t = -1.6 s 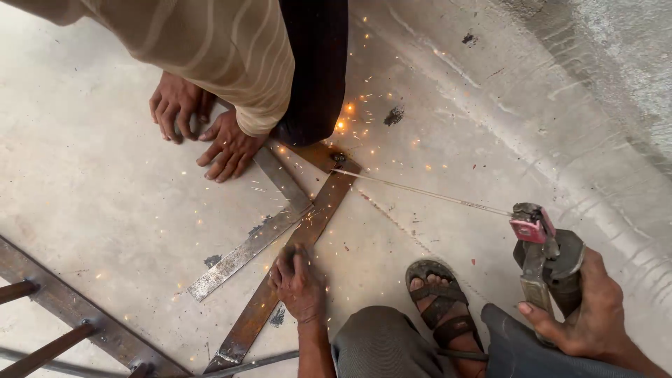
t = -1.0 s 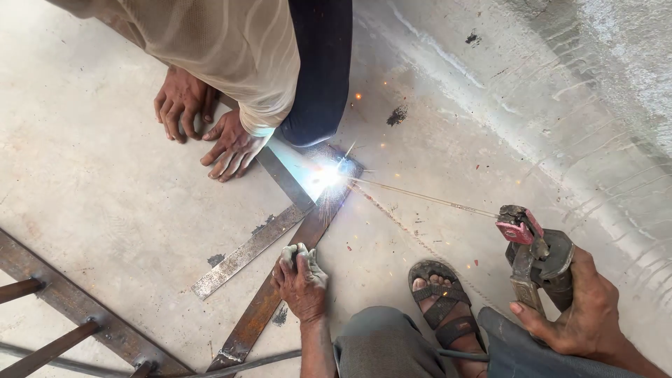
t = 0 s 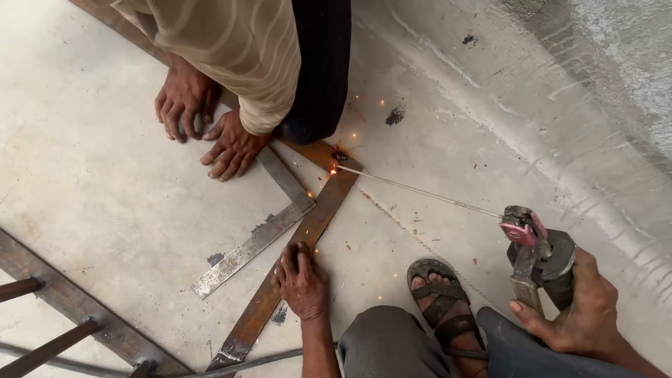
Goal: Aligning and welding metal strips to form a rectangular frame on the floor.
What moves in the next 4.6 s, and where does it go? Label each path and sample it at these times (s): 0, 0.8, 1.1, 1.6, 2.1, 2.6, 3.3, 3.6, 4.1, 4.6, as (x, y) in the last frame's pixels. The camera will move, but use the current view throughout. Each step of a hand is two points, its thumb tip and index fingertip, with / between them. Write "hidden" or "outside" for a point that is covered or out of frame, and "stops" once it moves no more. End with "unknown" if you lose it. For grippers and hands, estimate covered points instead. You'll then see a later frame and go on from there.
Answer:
electrode holder with welding rod: (536, 256) (524, 253) (533, 258) (552, 244) (552, 222) (533, 220) (531, 222) (530, 224) (536, 237) (543, 241)
steel try square: (276, 226) (276, 226) (276, 226) (276, 226) (276, 226) (276, 226) (276, 226) (263, 200) (257, 185) (249, 194)
left hand: (309, 252)/(302, 244) (307, 251)/(299, 242) (310, 256)/(298, 244) (305, 249)/(299, 241) (303, 248)/(298, 240) (300, 249)/(293, 240) (261, 210)/(269, 182) (268, 180)/(278, 169) (269, 165)/(279, 154) (269, 172)/(279, 164)
right hand: (515, 299)/(555, 243) (503, 298)/(543, 240) (508, 300)/(550, 245) (528, 279)/(566, 232) (567, 221)/(545, 211) (558, 210)/(534, 213) (566, 209)/(537, 216) (557, 215)/(533, 221) (559, 231)/(545, 233) (562, 240)/(549, 241)

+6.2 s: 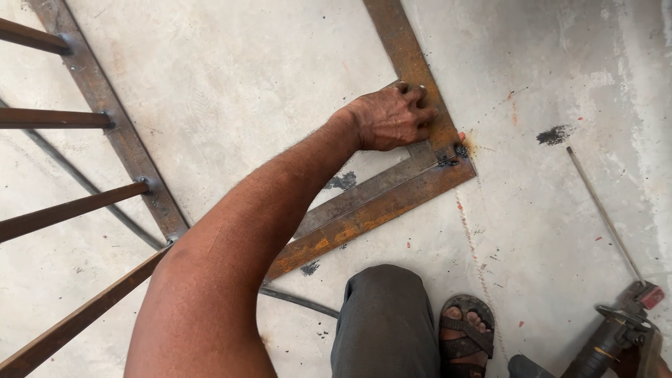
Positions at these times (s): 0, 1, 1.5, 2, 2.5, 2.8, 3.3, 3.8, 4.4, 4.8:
electrode holder with welding rod: hidden (619, 328) (665, 351) outside outside outside outside outside outside outside
steel try square: (386, 181) (412, 136) outside outside outside stops
left hand: (408, 134)/(416, 130) (345, 83)/(356, 82) outside outside outside/(649, 360) outside/(658, 371) outside outside/(640, 376) outside/(645, 360) outside/(664, 375)

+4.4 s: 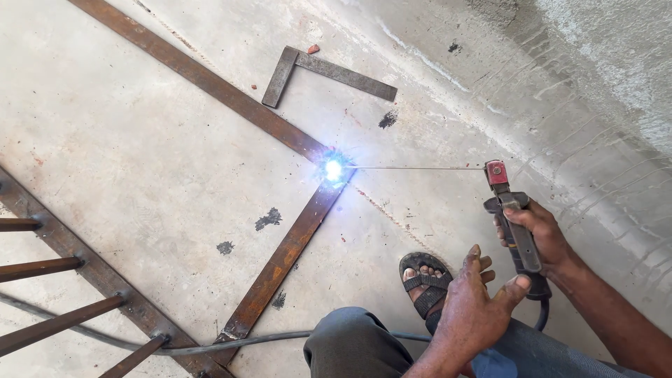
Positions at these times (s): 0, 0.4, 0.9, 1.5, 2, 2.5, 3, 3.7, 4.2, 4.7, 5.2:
electrode holder with welding rod: (512, 218) (505, 232) (495, 231) (491, 231) (493, 230) (491, 230) (489, 231) (493, 229) (489, 230) (488, 230) (497, 230)
right hand: (507, 220)/(504, 211) (488, 260)/(511, 226) (478, 259)/(501, 225) (475, 261)/(497, 224) (475, 260)/(499, 224) (475, 259)/(498, 223) (472, 259)/(493, 224) (473, 256)/(496, 217) (472, 257)/(495, 223) (470, 258)/(493, 224) (474, 255)/(501, 218)

